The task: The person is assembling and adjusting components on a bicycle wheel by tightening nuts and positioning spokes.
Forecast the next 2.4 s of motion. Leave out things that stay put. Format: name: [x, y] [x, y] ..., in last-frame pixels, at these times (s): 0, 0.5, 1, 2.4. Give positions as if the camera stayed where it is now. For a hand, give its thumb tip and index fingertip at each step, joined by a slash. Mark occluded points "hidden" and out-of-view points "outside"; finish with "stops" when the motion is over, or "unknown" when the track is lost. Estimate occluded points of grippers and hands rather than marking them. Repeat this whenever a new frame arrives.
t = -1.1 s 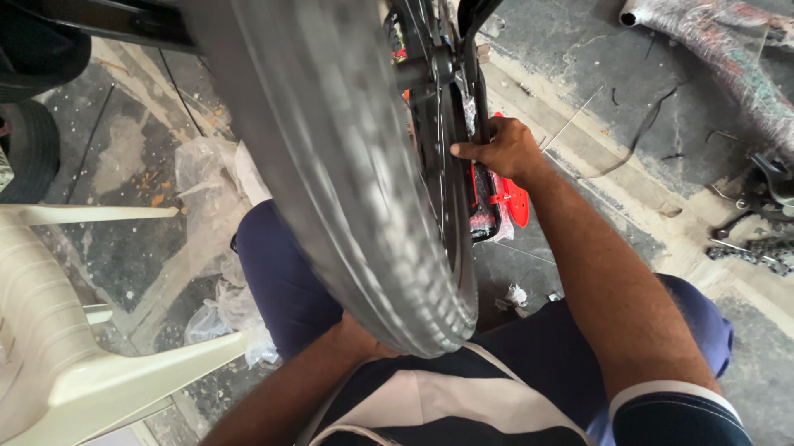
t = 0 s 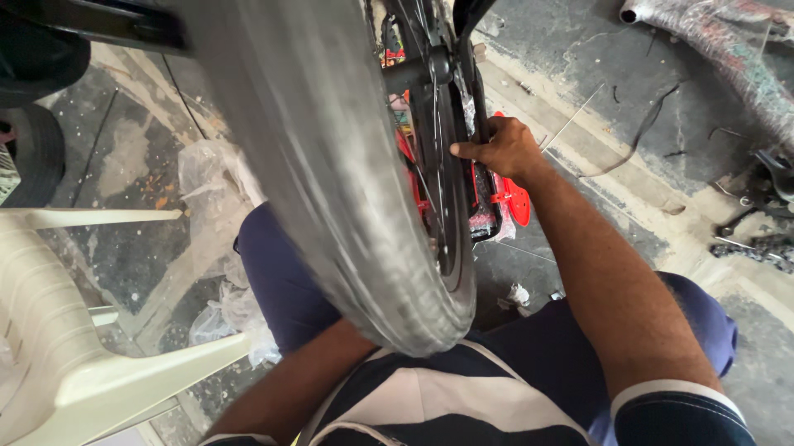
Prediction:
bicycle wheel with knobby black tire: [347, 173] [340, 174] [315, 184] [295, 191]
small round silver spoke wrench: hidden hidden [458, 190] [434, 218]
left hand: [411, 265]/[427, 236] [407, 220]/[413, 191] [420, 193]/[420, 176] [444, 226]/[436, 211]
right hand: [456, 151]/[478, 146] [518, 137]/[513, 130] [465, 190]/[464, 168] [472, 250]/[459, 203]

